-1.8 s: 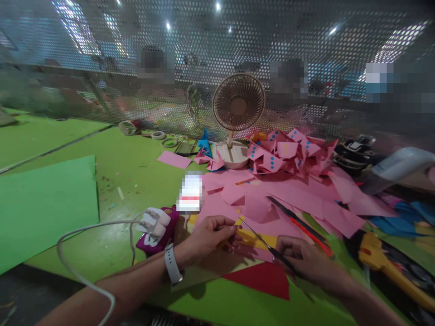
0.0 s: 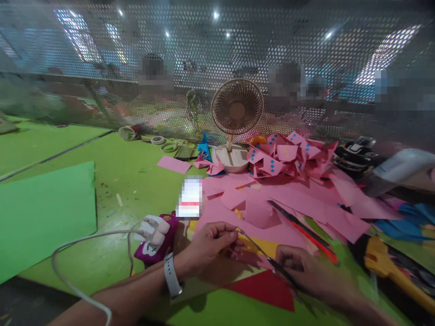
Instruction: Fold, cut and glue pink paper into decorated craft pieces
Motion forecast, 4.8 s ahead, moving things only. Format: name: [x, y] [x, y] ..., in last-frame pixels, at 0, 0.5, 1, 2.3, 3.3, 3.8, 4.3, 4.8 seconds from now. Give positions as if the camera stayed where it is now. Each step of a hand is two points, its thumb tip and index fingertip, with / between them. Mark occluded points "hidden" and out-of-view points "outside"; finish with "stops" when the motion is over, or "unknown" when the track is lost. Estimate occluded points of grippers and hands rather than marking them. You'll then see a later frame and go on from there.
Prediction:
left hand: [240, 234]/[241, 237] [238, 231]/[239, 223] [242, 237]/[241, 235] [241, 234]/[240, 239] [240, 234]/[241, 236] [241, 233]/[241, 236] [241, 232]/[240, 238] [238, 233]/[240, 231]

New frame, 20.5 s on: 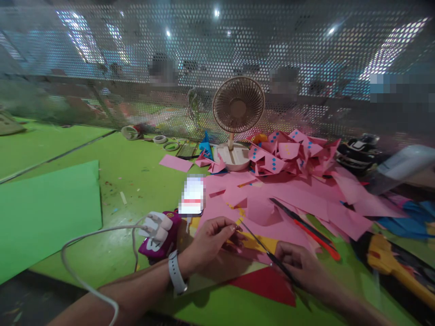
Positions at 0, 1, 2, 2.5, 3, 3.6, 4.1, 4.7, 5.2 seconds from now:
black-handled scissors: [270, 254] [270, 258] [270, 259] [270, 259] [274, 248] [287, 244] [313, 232] [305, 207] [305, 215]
thin yellow paper strip: [237, 224] [238, 225] [238, 225] [238, 225] [247, 254] [253, 268] [257, 310] [251, 267] [251, 260]
left hand: [240, 226]/[239, 232] [240, 227]/[240, 233] [240, 228]/[239, 234] [241, 227]/[240, 233] [250, 255]/[247, 261] [251, 271]/[249, 278] [258, 317]/[258, 316] [252, 273]/[250, 273] [250, 257]/[249, 258]
right hand: [267, 265]/[278, 269] [265, 269]/[279, 273] [265, 268]/[278, 272] [264, 267]/[277, 272] [269, 253]/[282, 261] [281, 242]/[286, 246] [311, 231]/[310, 236] [307, 207]/[310, 213] [323, 215]/[317, 214]

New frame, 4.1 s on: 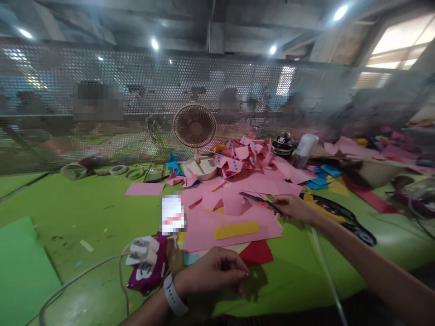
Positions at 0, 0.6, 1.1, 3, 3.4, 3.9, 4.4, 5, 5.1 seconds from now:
black-handled scissors: [268, 203] [263, 191] [264, 196] stops
thin yellow paper strip: [249, 273] [238, 248] [236, 243] hidden hidden hidden hidden hidden hidden
yellow hot glue gun: [317, 206] [317, 206] [317, 206] [245, 185] [245, 190] [245, 190] [243, 195] stops
small folded pink paper strip: [195, 203] [195, 203] [195, 203] hidden [202, 200] [207, 197] [209, 201] [212, 203] [212, 203]
left hand: [250, 276]/[251, 280] [239, 250]/[239, 255] [235, 239]/[235, 243] [208, 211]/[201, 196] [209, 205]/[204, 194] [214, 200]/[211, 195] [218, 201]/[213, 199] [218, 202]/[216, 201] [218, 202]/[217, 201]
right hand: [270, 206]/[272, 211] [266, 192]/[270, 196] [276, 193]/[274, 194] [243, 197]/[239, 196] [243, 202]/[239, 201] [242, 203]/[238, 201] [242, 204]/[239, 203] [241, 207]/[241, 208] [241, 208]/[242, 210]

